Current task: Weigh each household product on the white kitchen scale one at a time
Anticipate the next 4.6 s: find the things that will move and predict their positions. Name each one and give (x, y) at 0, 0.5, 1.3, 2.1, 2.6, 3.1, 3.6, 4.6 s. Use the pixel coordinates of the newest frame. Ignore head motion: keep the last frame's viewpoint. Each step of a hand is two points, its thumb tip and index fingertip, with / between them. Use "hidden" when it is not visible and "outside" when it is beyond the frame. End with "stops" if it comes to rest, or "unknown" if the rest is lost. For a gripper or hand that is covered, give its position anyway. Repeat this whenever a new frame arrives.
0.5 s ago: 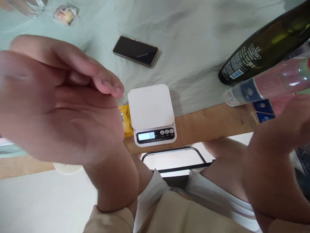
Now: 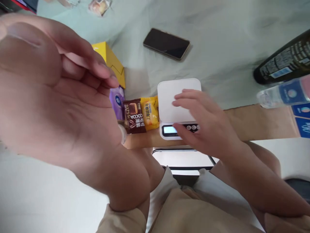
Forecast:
brown cocoa biscuit packet: (134, 116) (134, 116) (172, 95) (184, 99) (184, 99) (184, 99) (221, 78) (249, 79)
right hand: (175, 124)/(173, 107) (143, 136)/(126, 110) (170, 115)/(164, 78) unknown

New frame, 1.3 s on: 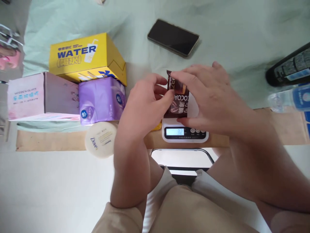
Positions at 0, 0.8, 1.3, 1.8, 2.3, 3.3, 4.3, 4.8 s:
brown cocoa biscuit packet: (178, 96) (191, 100) (191, 100) (190, 100) (232, 79) (262, 81) (258, 91) (258, 91)
yellow soap packet: (157, 126) (157, 126) (157, 126) (157, 126) (157, 126) hidden (150, 117) (168, 96)
left hand: (171, 92)/(171, 86) (173, 60)/(148, 101) (178, 93)/(165, 107) (185, 96)/(174, 111) (219, 96)/(208, 109) (197, 82)/(192, 96) (131, 76)/(130, 96) (156, 83)/(154, 91)

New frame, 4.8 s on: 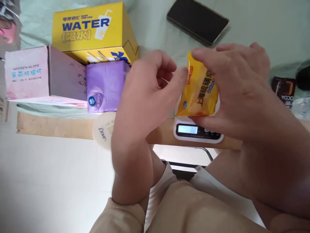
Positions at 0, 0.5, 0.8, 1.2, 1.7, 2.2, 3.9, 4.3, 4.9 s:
yellow soap packet: (200, 87) (223, 88) (221, 89) (216, 92) (216, 93) (216, 93) hidden (302, 90) (299, 94)
pastry in clear wrapper: (140, 100) (140, 100) (140, 100) (140, 100) (140, 100) (140, 100) (140, 100) (140, 100) (148, 100)
left hand: (185, 70)/(180, 81) (217, 87)/(217, 90) (218, 87)/(220, 90) (207, 89)/(193, 103) (189, 39)/(187, 63) (197, 80)/(190, 99) unknown
right hand: (184, 112)/(186, 58) (211, 111)/(224, 59) (226, 93)/(225, 73) (221, 94)/(222, 81) (302, 71)/(261, 90) (246, 86)/(237, 96) unknown

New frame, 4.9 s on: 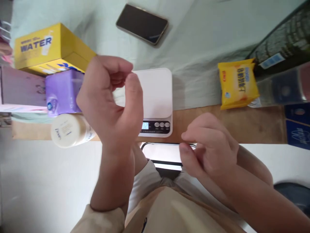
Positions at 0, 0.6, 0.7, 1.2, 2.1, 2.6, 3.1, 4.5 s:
pastry in clear wrapper: (107, 103) (115, 103) (117, 104) (126, 94) (143, 93) (143, 93) (143, 93) (174, 81)
left hand: (129, 80)/(135, 72) (113, 109)/(108, 94) (114, 112)/(110, 95) (131, 103)/(106, 83) (62, 101)/(84, 103) (103, 111)/(103, 117) (110, 99)/(105, 98) (135, 126)/(163, 102)
right hand: (176, 142)/(175, 141) (124, 153)/(117, 156) (123, 152)/(116, 155) (129, 120)/(123, 101) (168, 93)/(165, 83) (170, 99)/(171, 90) (174, 100)/(173, 91) (174, 98)/(177, 76)

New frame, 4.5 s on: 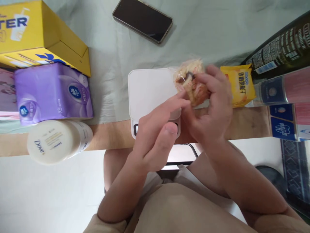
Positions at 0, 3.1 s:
white Dove jar: (58, 140) (144, 91)
right hand: (191, 99)/(198, 76) (142, 130)/(148, 72)

